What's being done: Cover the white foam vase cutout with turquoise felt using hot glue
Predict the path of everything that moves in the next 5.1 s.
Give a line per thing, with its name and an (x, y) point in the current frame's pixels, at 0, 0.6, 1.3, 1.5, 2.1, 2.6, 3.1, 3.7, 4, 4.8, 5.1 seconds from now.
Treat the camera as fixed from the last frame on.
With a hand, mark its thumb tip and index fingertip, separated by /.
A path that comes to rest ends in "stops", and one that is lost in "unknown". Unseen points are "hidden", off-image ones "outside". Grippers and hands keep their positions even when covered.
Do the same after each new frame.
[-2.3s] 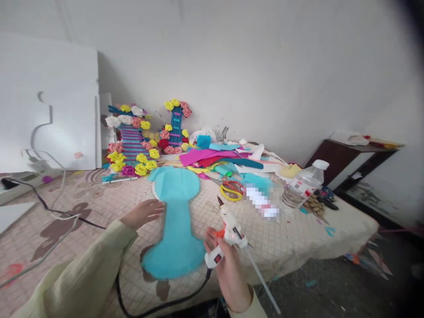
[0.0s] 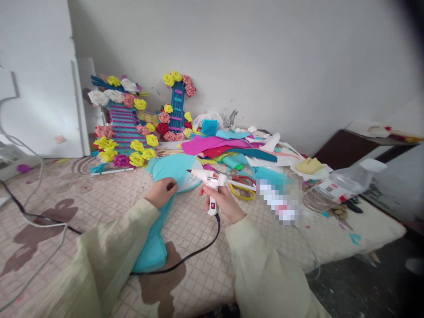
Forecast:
white hot glue gun: (211, 181) (199, 192) (191, 209) (189, 211) (189, 211) (190, 208) (192, 201) (195, 197) (196, 194) (199, 190) (194, 195)
left hand: (178, 186)/(176, 190) (170, 185)/(166, 188) (150, 176)/(148, 186) (151, 179)/(147, 188) (151, 180)/(149, 188) (151, 178)/(147, 188) (151, 180)/(149, 189) (151, 179)/(149, 189) (153, 177)/(151, 188) stops
right hand: (205, 188)/(202, 192) (195, 204)/(195, 206) (191, 225)/(195, 231) (188, 228)/(193, 234) (189, 228)/(192, 230) (190, 224)/(196, 230) (190, 217)/(195, 223) (192, 210)/(196, 217) (193, 205)/(196, 212) (194, 202)/(198, 209) (192, 209)/(196, 215)

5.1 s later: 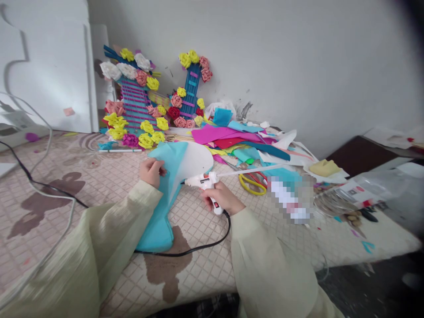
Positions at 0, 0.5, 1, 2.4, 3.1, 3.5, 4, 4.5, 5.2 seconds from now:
white hot glue gun: (205, 182) (209, 178) (214, 176) (233, 166) (238, 166) stops
right hand: (202, 195)/(206, 202) (203, 191)/(209, 200) (208, 187)/(209, 192) (224, 174)/(223, 176) (228, 174)/(225, 177) stops

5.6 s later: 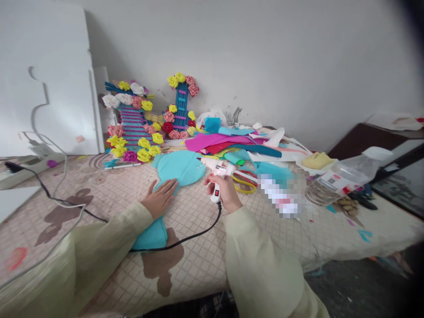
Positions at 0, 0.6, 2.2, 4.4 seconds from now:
white hot glue gun: (219, 169) (220, 169) (222, 168) (216, 182)
left hand: (172, 195)/(179, 184) (176, 201)/(180, 186) (155, 191)/(154, 190) (104, 213)/(129, 196)
right hand: (209, 177)/(208, 179) (210, 178)/(208, 181) (212, 177)/(211, 178) (210, 189)/(206, 189)

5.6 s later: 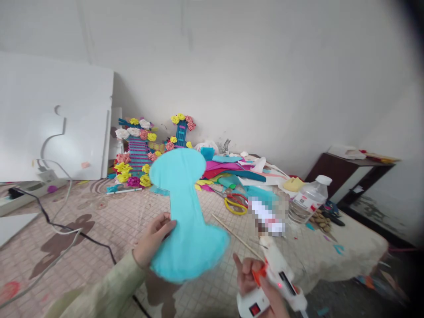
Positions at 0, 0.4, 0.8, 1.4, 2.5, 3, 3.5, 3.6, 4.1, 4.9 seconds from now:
white hot glue gun: (277, 276) (277, 274) (265, 238) (251, 231) (208, 229) (202, 216) (213, 200) (210, 203) (186, 202) (187, 203)
turquoise vase-shaped felt: (185, 215) (158, 202) (165, 203) (165, 203) (169, 194) (167, 189) (165, 191) stops
white foam vase cutout: (185, 215) (135, 228) (151, 211) stops
left hand: (179, 221)/(174, 221) (191, 207)/(187, 204) (194, 216)/(192, 208) (112, 242)/(118, 228) (152, 187)/(153, 185) (153, 173)/(152, 173) (151, 177)/(149, 176) stops
right hand: (261, 276)/(256, 273) (257, 274)/(251, 270) (250, 240)/(247, 238) (239, 233)/(237, 231) (199, 235)/(199, 239) (194, 220)/(193, 223) (206, 206)/(203, 209) (204, 210)/(201, 214) (181, 212)/(181, 218) (181, 212)/(183, 219)

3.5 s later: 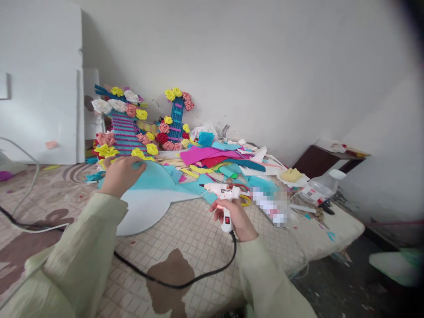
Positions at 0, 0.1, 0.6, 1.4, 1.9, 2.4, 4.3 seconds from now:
white hot glue gun: (224, 194) (221, 198) (191, 195) (191, 196) (196, 195) (202, 195) hidden
right hand: (217, 201)/(212, 204) (215, 205)/(211, 210) (185, 206)/(185, 213) (185, 206)/(188, 215) (190, 206)/(192, 214) (196, 206)/(199, 214) unknown

